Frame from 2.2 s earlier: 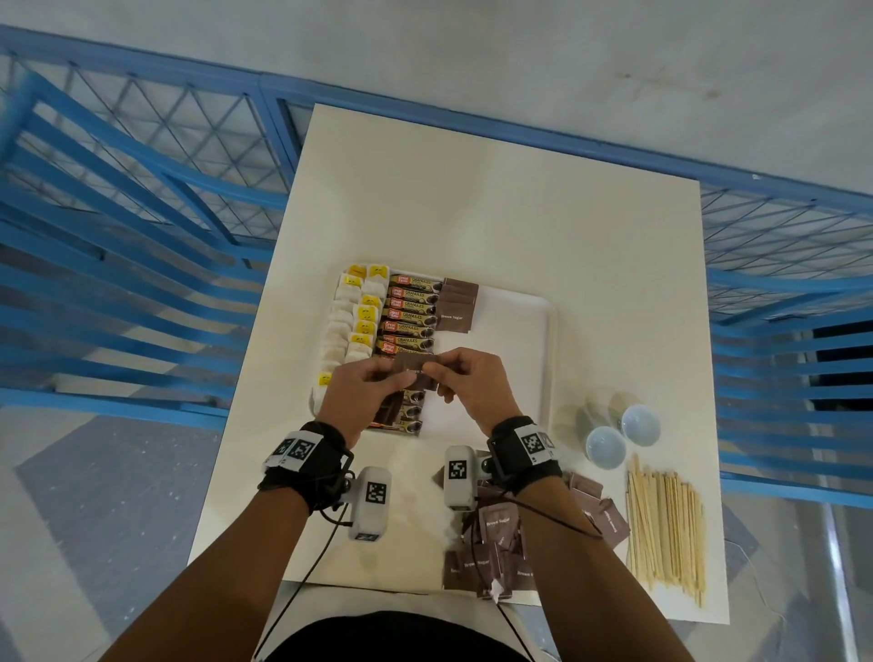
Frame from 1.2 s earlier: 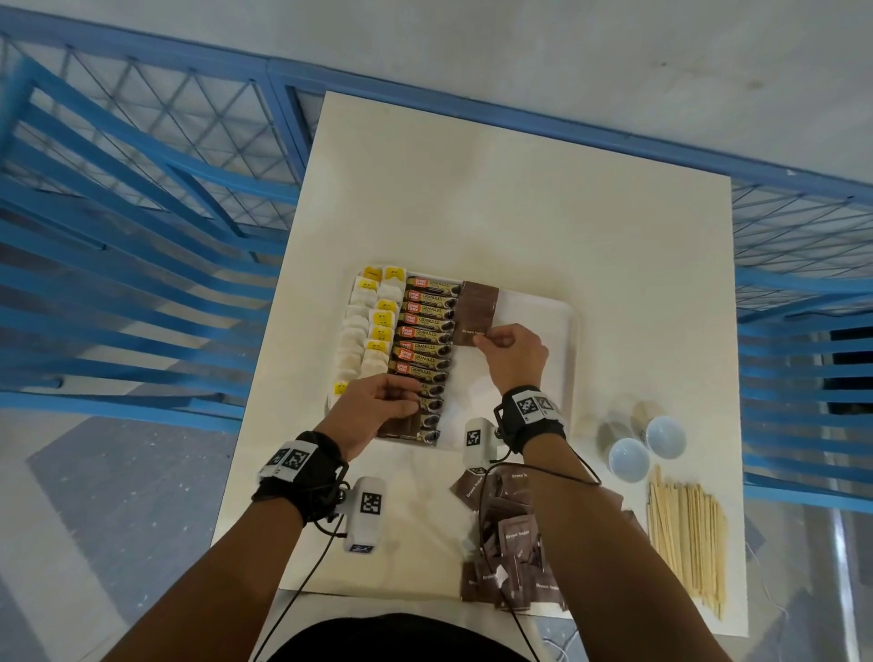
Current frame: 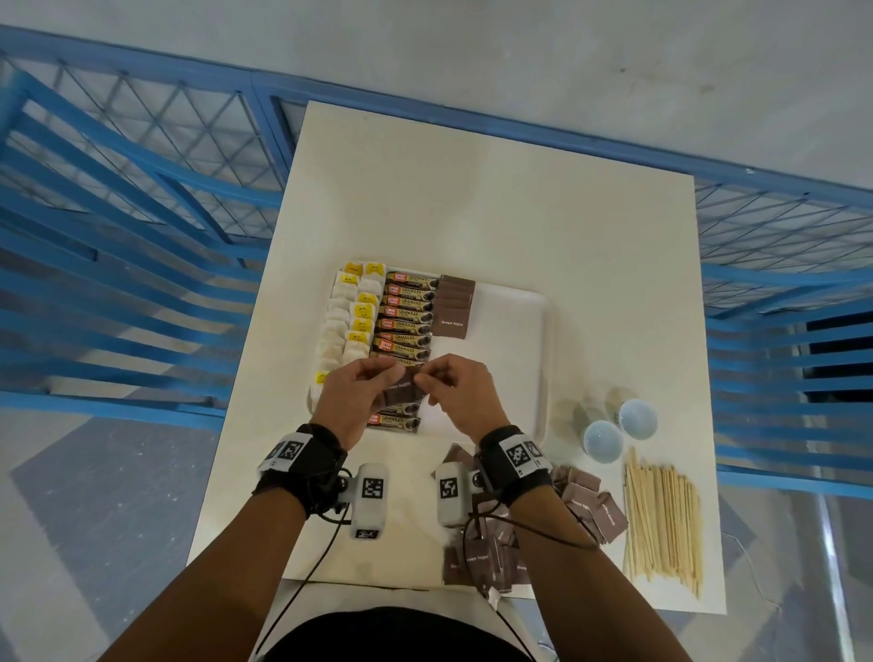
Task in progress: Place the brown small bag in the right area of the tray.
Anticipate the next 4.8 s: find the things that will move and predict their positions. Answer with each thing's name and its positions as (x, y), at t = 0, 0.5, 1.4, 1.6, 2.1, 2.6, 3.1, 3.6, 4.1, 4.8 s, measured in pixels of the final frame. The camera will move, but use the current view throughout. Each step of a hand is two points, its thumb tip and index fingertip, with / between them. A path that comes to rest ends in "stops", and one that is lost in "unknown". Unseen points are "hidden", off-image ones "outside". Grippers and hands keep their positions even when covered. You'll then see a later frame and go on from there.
brown sugar sachet: (404, 388) (411, 383) (427, 356) (455, 330) stops
handful of brown sachets: hidden hidden hidden hidden hidden hidden hidden (503, 533) (472, 502) (460, 475)
pile of brown sachets: (502, 535) (502, 535) (502, 535) (502, 535) (502, 535) (502, 535) (502, 535) (531, 510) (512, 503) (475, 500)
left hand: (397, 369)/(395, 365) (398, 367)/(408, 377) (395, 374)/(404, 371) (386, 379)/(395, 376) (386, 392)/(396, 390) (392, 394)/(403, 391) (471, 512)/(465, 488) (495, 587)/(480, 510) (464, 530)/(433, 474) (442, 481)/(435, 462)
right hand: (420, 378)/(423, 376) (431, 371)/(434, 381) (444, 361)/(440, 364) (464, 335)/(467, 334) (456, 330)/(465, 332) (474, 342)/(475, 341) (517, 473)/(514, 465) (528, 584)/(548, 538) (509, 524)/(518, 491) (507, 488)/(505, 483)

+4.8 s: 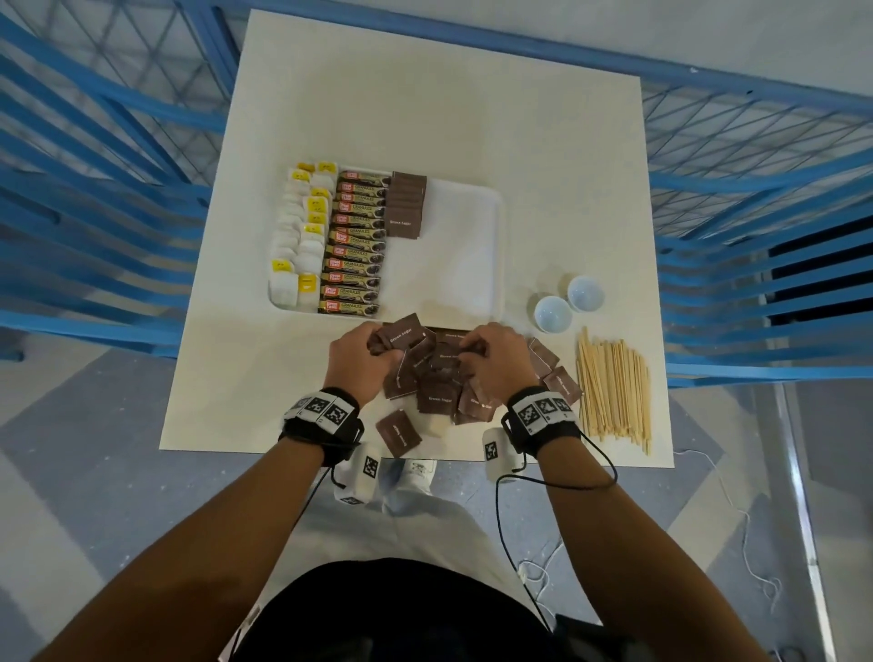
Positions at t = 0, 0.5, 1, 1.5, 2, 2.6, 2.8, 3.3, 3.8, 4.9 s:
brown sugar sachet: hidden hidden hidden hidden (402, 260) (407, 256) (400, 258) (392, 235) (398, 226) (402, 228)
handful of brown sachets: (416, 347) (407, 290) (374, 277) (375, 251) (384, 277) (367, 276) (360, 278) (362, 255) (362, 266) (330, 285)
left hand: (399, 352)/(392, 337) (393, 306)/(398, 292) (375, 266)/(388, 264) (370, 257)/(379, 247) (379, 217)/(400, 241) (379, 238)/(392, 251) (377, 237)/(385, 242) (371, 216)/(376, 220) (378, 232)/(380, 237) (343, 260)/(350, 260)
right hand: (462, 357)/(460, 351) (446, 286)/(444, 284) (387, 270)/(397, 270) (415, 255)/(412, 242) (397, 246)/(394, 235) (395, 242)/(404, 225) (389, 243)/(396, 229) (407, 218)/(405, 224) (419, 212)/(424, 214) (407, 232)/(419, 234)

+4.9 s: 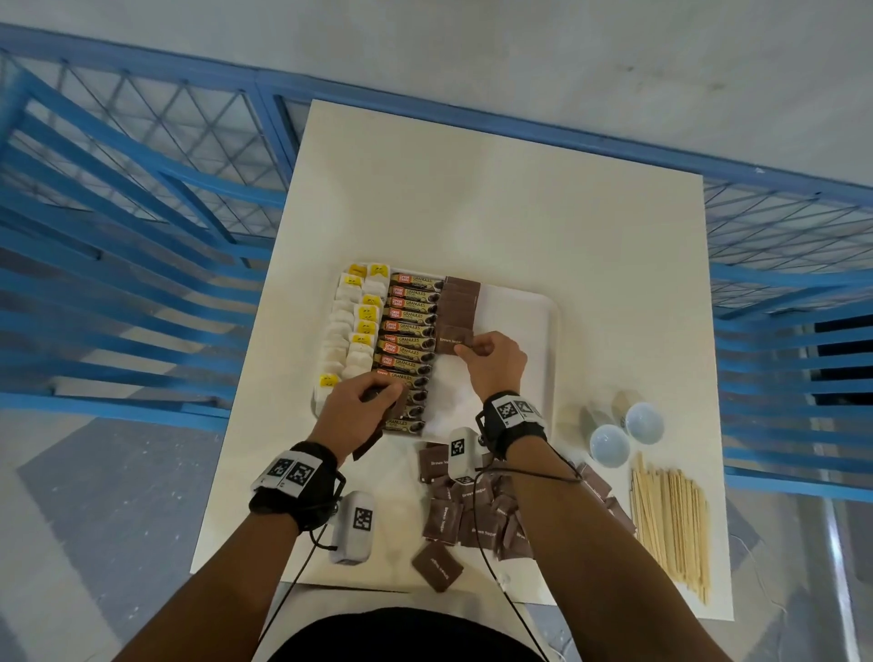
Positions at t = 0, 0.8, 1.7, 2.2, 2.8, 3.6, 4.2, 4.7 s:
brown sugar sachet: hidden (400, 381) (421, 367) (440, 362) (453, 349) stops
handful of brown sachets: (379, 414) (388, 411) (395, 421) (392, 422) (372, 434) (391, 424) (395, 436) (393, 433)
left hand: (395, 386)/(402, 386) (395, 382)/(389, 361) (408, 385)/(403, 383) (403, 380)/(401, 381) (383, 396)/(387, 399) (397, 396)/(394, 386) (398, 397)/(400, 399) (385, 393)/(406, 390)
right hand: (458, 345)/(470, 346) (431, 363)/(431, 368) (428, 376)/(433, 370) (447, 369)/(454, 374) (453, 351)/(467, 351) (434, 370)/(434, 372) (428, 384)/(431, 377) (436, 396)/(434, 381)

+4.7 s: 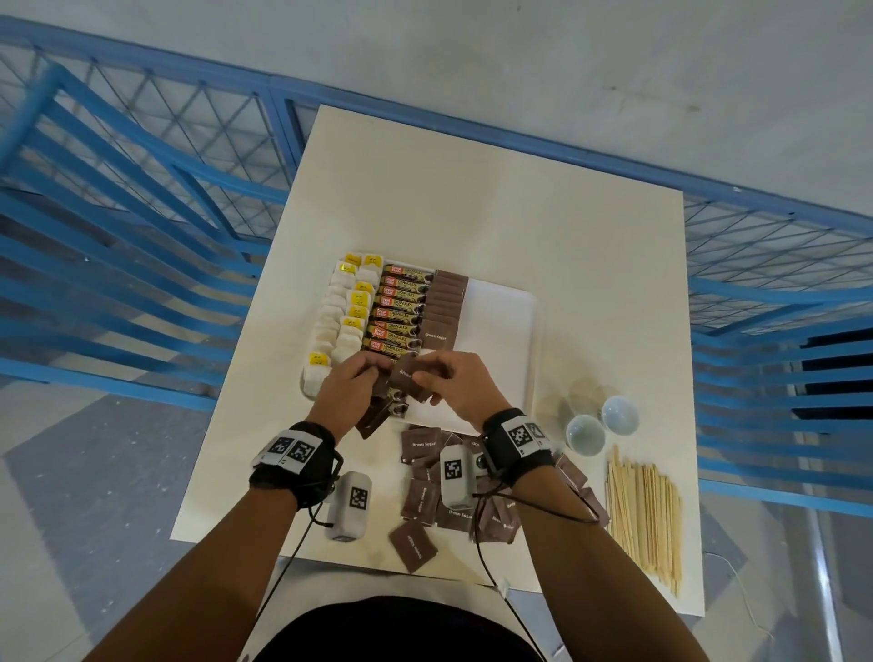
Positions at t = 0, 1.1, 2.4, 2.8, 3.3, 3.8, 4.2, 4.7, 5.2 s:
brown sugar sachet: (411, 375) (438, 344) (433, 343) (436, 339) (436, 339) (436, 339) (436, 339) hidden hidden
brown sugar sachet: hidden hidden hidden (392, 374) (408, 385) (416, 368) (413, 367) (436, 351) (435, 352)
left hand: (370, 370)/(391, 368) (368, 378)/(387, 371) (364, 368)/(362, 356) (384, 370)/(377, 365) (397, 366)/(394, 367) (402, 370)/(399, 376) (397, 375)/(398, 381) (371, 406)/(384, 395) (364, 404)/(377, 391)
right hand: (419, 375)/(418, 361) (446, 348)/(449, 349) (444, 339)/(460, 339) (395, 358)/(396, 361) (406, 366)/(406, 365) (432, 359)/(426, 357) (421, 369)/(423, 372) (443, 351)/(449, 364) (433, 350)/(452, 353)

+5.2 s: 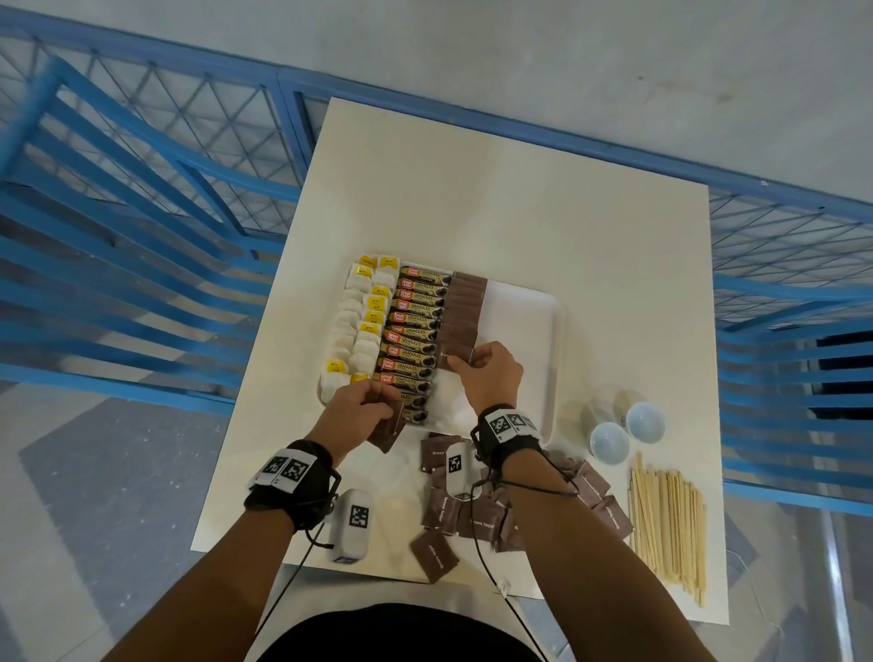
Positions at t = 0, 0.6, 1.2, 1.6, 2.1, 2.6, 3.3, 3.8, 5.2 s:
brown sugar sachet: hidden (404, 391) (422, 398) (440, 386) (451, 373) (453, 367) stops
brown sugar sachet: hidden hidden (392, 435) (388, 443) (394, 436) (381, 428) (389, 413) (409, 405) (417, 393)
left hand: (384, 414)/(397, 401) (403, 388)/(395, 363) (417, 375)/(420, 383) (427, 385)/(424, 387) (408, 377)/(417, 401) (392, 408)/(400, 400) (388, 416)/(396, 395) (405, 406)/(402, 384) (405, 406)/(405, 402)
right hand: (453, 357)/(472, 359) (446, 366)/(445, 371) (429, 389)/(433, 386) (447, 376)/(450, 374) (452, 380)/(459, 385) (454, 370)/(473, 369) (453, 367)/(473, 366) (415, 389)/(418, 388) (429, 404)/(436, 402)

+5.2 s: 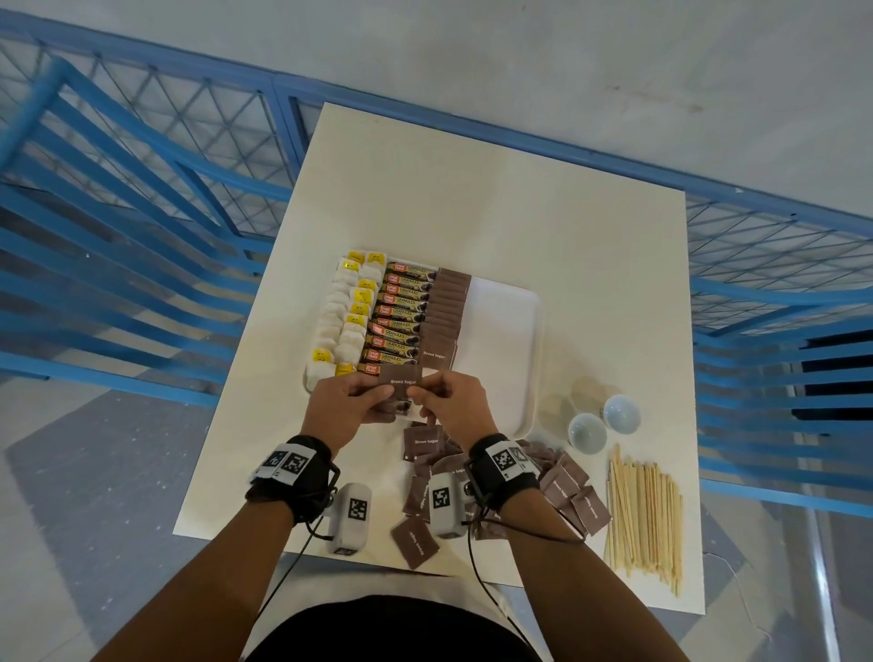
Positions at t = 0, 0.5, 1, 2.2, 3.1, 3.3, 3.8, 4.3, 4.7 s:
brown sugar sachet: (400, 381) (395, 378) (438, 363) (434, 363) (434, 363) (434, 363) (434, 363) hidden hidden
handful of brown sachets: hidden hidden hidden (438, 482) (442, 481) (439, 475) (434, 434) (396, 399) (382, 394)
left hand: (387, 393)/(388, 389) (378, 387)/(384, 387) (372, 387)/(376, 394) (415, 518)/(415, 473) (415, 498)/(420, 472) (410, 485)/(409, 461) (406, 440)/(418, 431) (392, 406)/(400, 384) (371, 396)/(387, 368)
right hand: (411, 390)/(418, 389) (411, 385)/(413, 386) (444, 367)/(450, 369) (465, 467)/(466, 453) (457, 495)/(457, 478) (464, 486)/(462, 479) (440, 435)/(438, 423) (391, 404)/(407, 380) (406, 398)/(409, 390)

